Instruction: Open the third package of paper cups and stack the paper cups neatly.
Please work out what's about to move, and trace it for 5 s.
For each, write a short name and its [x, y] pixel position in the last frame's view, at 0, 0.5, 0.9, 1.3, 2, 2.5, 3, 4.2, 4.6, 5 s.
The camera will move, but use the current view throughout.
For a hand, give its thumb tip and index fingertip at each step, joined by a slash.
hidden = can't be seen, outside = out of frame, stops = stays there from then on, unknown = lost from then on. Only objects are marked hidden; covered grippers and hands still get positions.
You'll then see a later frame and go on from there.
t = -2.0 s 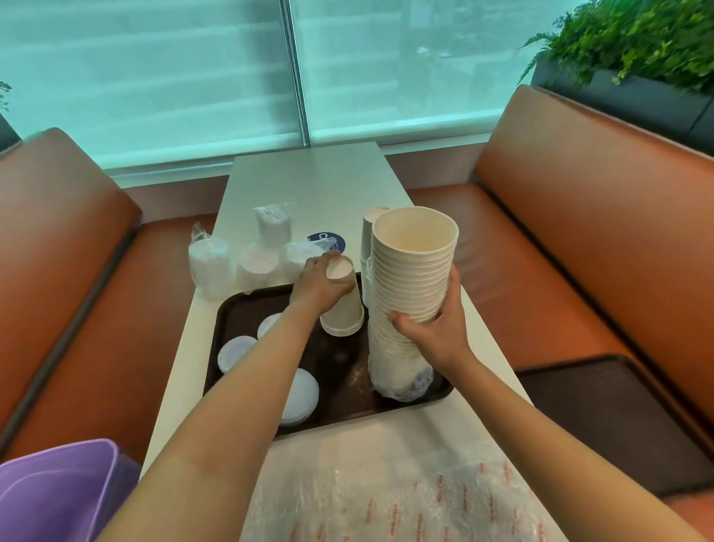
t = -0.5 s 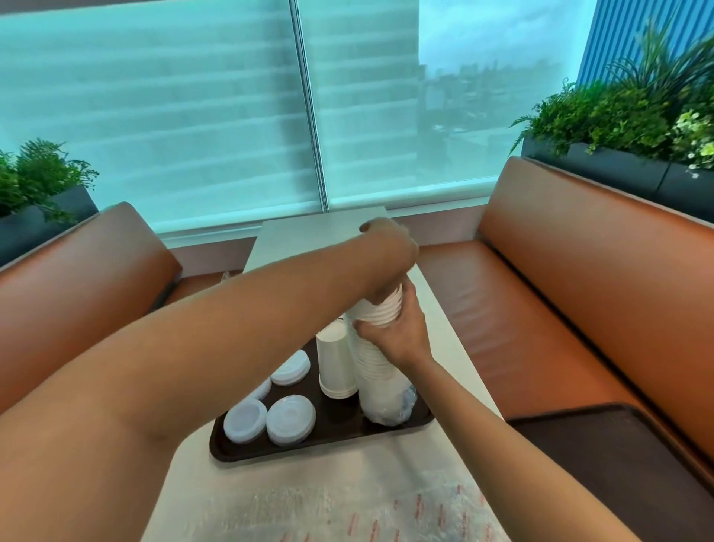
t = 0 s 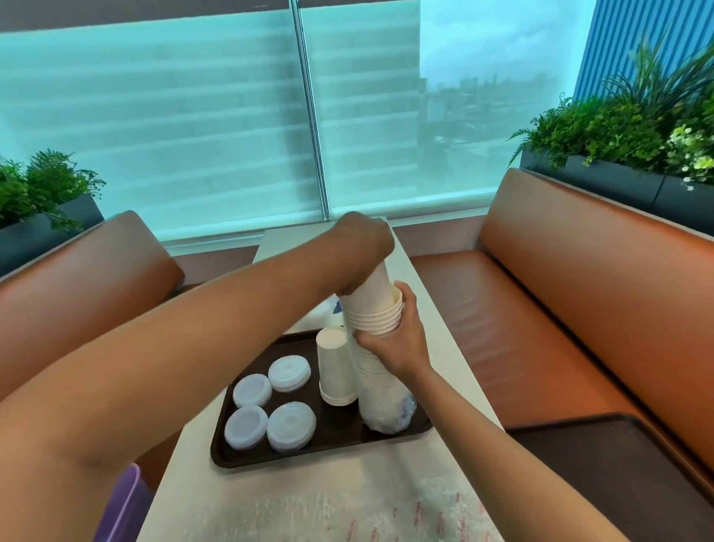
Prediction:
stack of white paper cups: [382, 358] [378, 352] [376, 351] [377, 348] [378, 363] [378, 369] [380, 372] [379, 359] [379, 372] [379, 374]
small bunch of white paper cups: [367, 282] [336, 218] [332, 319] [342, 360] [333, 364] [333, 364] [333, 364] hidden hidden hidden
small bunch of white paper cups: hidden hidden hidden hidden [356, 303] [367, 313] [354, 293] [327, 351] [311, 373] [311, 373]
left hand: [343, 274]/[371, 244] [335, 267]/[296, 230] [352, 354]/[317, 338] [350, 371]/[324, 345] [391, 316]/[406, 278] [381, 286]/[389, 271] [373, 261]/[365, 239] [337, 331]/[310, 309] [404, 334]/[404, 286] [399, 318]/[406, 276]
right hand: [352, 335]/[388, 283] [358, 334]/[394, 283] [360, 336]/[395, 285] [361, 334]/[402, 282] [359, 336]/[395, 292] [350, 339]/[385, 293] [355, 339]/[388, 292] [359, 343]/[396, 289] [361, 346]/[392, 303] [352, 340]/[391, 294]

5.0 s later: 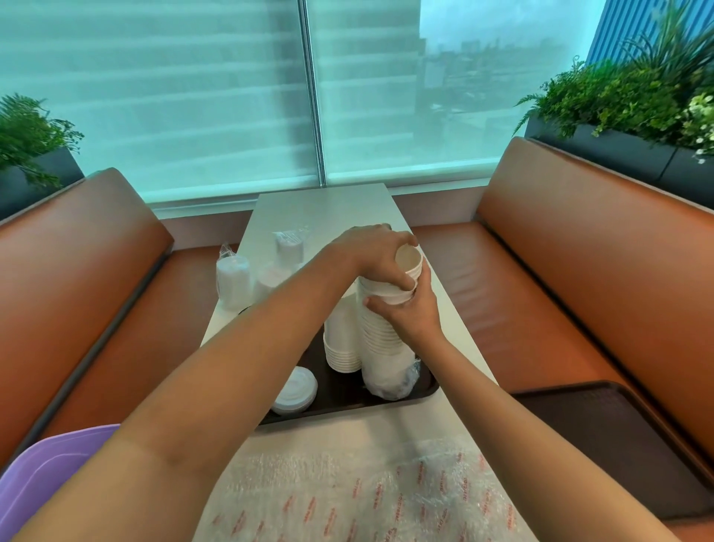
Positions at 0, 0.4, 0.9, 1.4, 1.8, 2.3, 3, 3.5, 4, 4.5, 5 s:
stack of white paper cups: [388, 338] [388, 338] [389, 341] [387, 328] [385, 325] [386, 325] [385, 344] [383, 347] [383, 346] [379, 359] [382, 336]
small bunch of white paper cups: [395, 272] [380, 257] [365, 245] [356, 224] [335, 274] [338, 303] stops
small bunch of white paper cups: hidden hidden hidden hidden hidden hidden [390, 287] [387, 292] [376, 267] [361, 261] [368, 168]
left hand: [412, 281]/[419, 238] [393, 268]/[412, 220] [392, 254]/[395, 247] [345, 255]/[345, 198] [358, 308]/[320, 287] [346, 274]/[326, 254] [408, 298]/[411, 260] [398, 310]/[413, 267] [389, 269]/[402, 232] [378, 284]/[399, 262] [367, 206]/[348, 146]
right hand: [362, 303]/[402, 257] [363, 303]/[398, 264] [363, 306]/[397, 266] [368, 307]/[402, 267] [371, 311]/[401, 270] [367, 317]/[398, 276] [359, 319]/[395, 272] [362, 320]/[391, 277] [364, 321]/[391, 279] [359, 323]/[389, 282] [364, 327]/[394, 278]

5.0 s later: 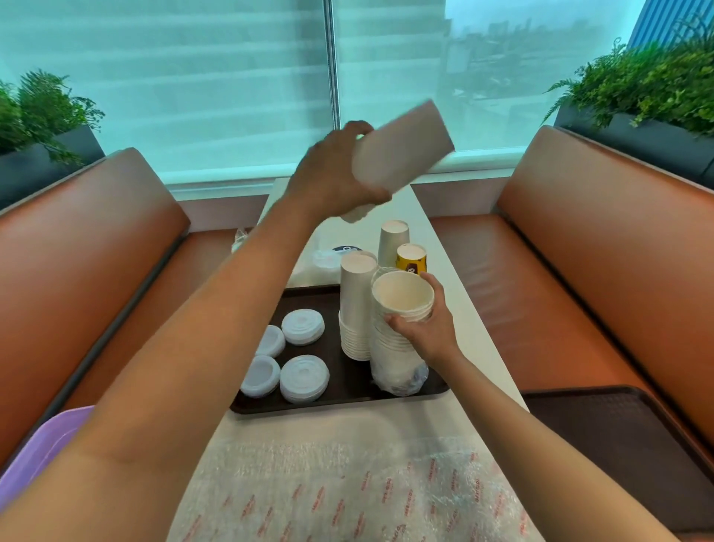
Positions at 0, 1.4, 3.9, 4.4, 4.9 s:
stack of white paper cups: [399, 331] [399, 327] [409, 346] [406, 339] [404, 337]
small bunch of white paper cups: [396, 154] [364, 285] [364, 285] [364, 285] hidden
small bunch of white paper cups: hidden hidden [431, 279] [353, 184] [361, 269]
left hand: [390, 195]/[373, 131] [391, 319]/[383, 316] [406, 253]/[401, 217] [362, 210]/[330, 209] [385, 300]/[346, 275]
right hand: [381, 321]/[414, 272] [375, 343]/[409, 300] [390, 332]/[422, 289] stops

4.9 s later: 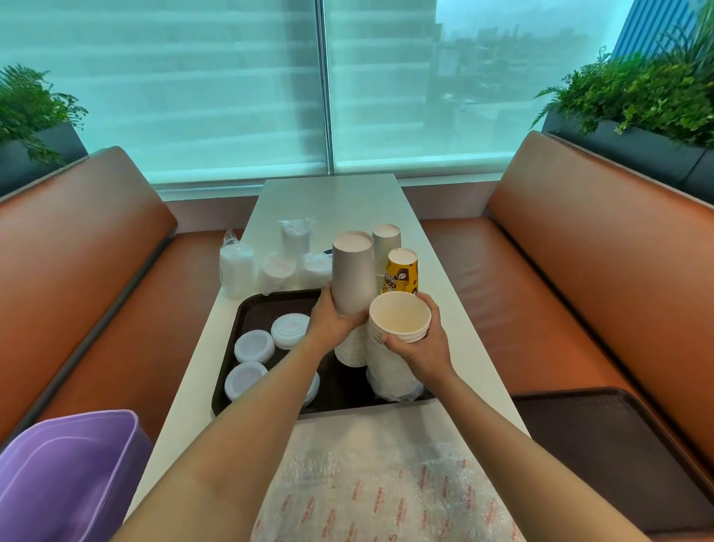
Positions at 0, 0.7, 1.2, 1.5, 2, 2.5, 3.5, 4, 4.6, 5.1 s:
stack of white paper cups: [396, 343] [393, 358] [394, 348] [392, 364] [393, 347] [388, 345] [394, 362] [392, 363] [391, 349] [391, 349]
small bunch of white paper cups: hidden [406, 315] [452, 252] [426, 311] [391, 185] [352, 263] [355, 251] [355, 251] [355, 251] hidden
small bunch of white paper cups: hidden hidden hidden hidden hidden hidden [404, 310] [384, 305] [408, 281] [352, 220]
left hand: [377, 306]/[338, 279] [425, 325]/[432, 283] [428, 273]/[425, 209] [390, 335]/[401, 267] [401, 234]/[353, 184] [371, 298]/[328, 268] [421, 326]/[432, 271] [414, 315]/[423, 282] [400, 276]/[416, 227] [375, 249]/[328, 214]
right hand: [377, 338]/[412, 291] [373, 343]/[403, 302] [374, 347]/[402, 306] [376, 346]/[396, 312] [372, 347]/[403, 302] [366, 357]/[398, 305] [381, 359]/[403, 307] [377, 362]/[398, 314] [378, 361]/[399, 311] [373, 360]/[403, 305]

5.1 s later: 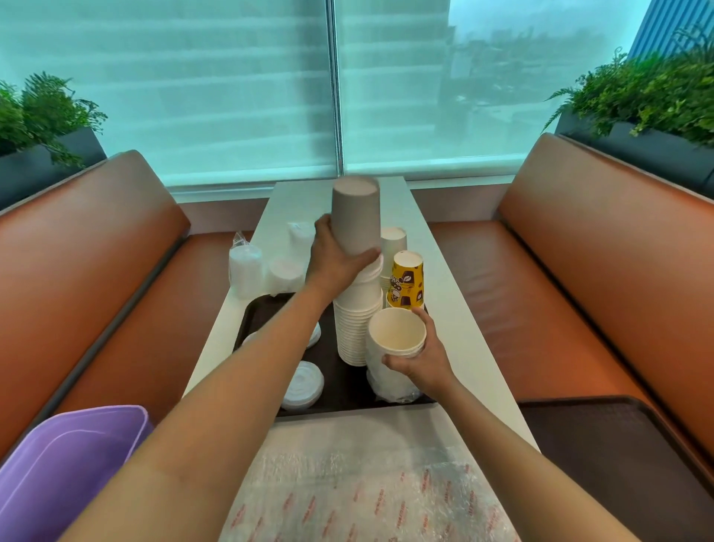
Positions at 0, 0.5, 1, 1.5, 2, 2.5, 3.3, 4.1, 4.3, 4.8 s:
stack of white paper cups: [394, 352] [394, 367] [388, 375] [389, 373] [387, 382] [387, 359] [386, 356] [391, 366] [390, 362] [377, 335]
small bunch of white paper cups: [357, 224] [355, 258] [355, 258] [355, 258] [355, 258] hidden hidden hidden hidden hidden
small bunch of white paper cups: hidden [402, 339] [400, 340] [402, 330] [377, 315] [406, 288] [354, 249] stops
left hand: [379, 252]/[334, 217] [428, 331]/[423, 296] [419, 356]/[420, 312] [426, 333]/[427, 291] [388, 331]/[400, 300] [399, 295]/[387, 243] [376, 278]/[332, 254] [413, 370]/[418, 322] [413, 364]/[418, 318] [397, 350]/[416, 318]
right hand: [376, 362]/[407, 308] [380, 383]/[402, 340] [371, 362]/[404, 321] [374, 361]/[400, 320] [366, 364]/[393, 323] [373, 370]/[396, 323] [370, 370]/[396, 322] [373, 385]/[397, 335] [367, 383]/[396, 335] [364, 380]/[393, 329]

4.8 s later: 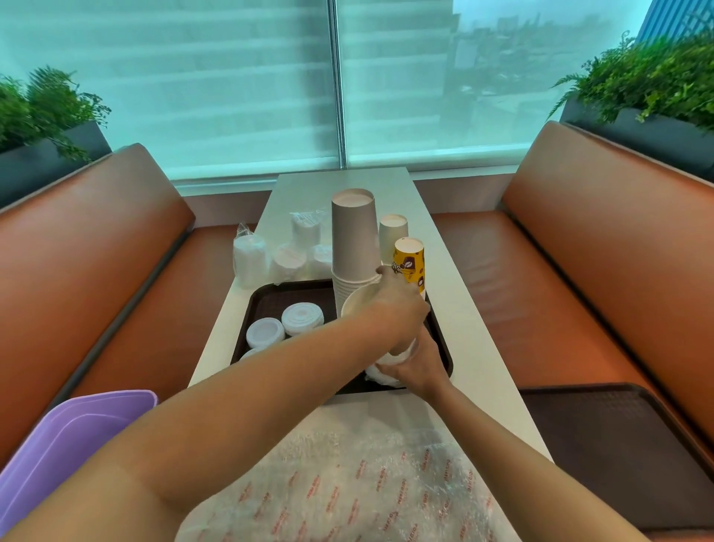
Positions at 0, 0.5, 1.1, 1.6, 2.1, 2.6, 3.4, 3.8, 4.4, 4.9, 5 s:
stack of white paper cups: [377, 318] [408, 288] [359, 157] [355, 226] stops
clear plastic cup sleeve: [386, 371] [409, 353] [415, 346] [418, 336] [413, 313] [419, 338] [359, 409] [337, 456] [325, 478] [353, 486] [353, 485]
left hand: [397, 332]/[416, 301] [392, 279]/[414, 234] [384, 193]/[332, 161] [371, 244]/[320, 225] [385, 328]/[361, 320] [348, 336]/[328, 318] [194, 376]/[201, 417] [159, 421]/[174, 420] [232, 449]/[224, 424] [302, 493]/[296, 447] [282, 479]/[275, 441]
right hand: [364, 361]/[394, 313] [395, 359]/[414, 330] [402, 343]/[423, 319] [414, 329]/[433, 310] [426, 312]/[417, 304] [476, 336]/[478, 333] [502, 396]/[503, 391] [495, 434]/[496, 438] [422, 440]/[425, 410] [401, 474]/[407, 440] [419, 468]/[430, 435]

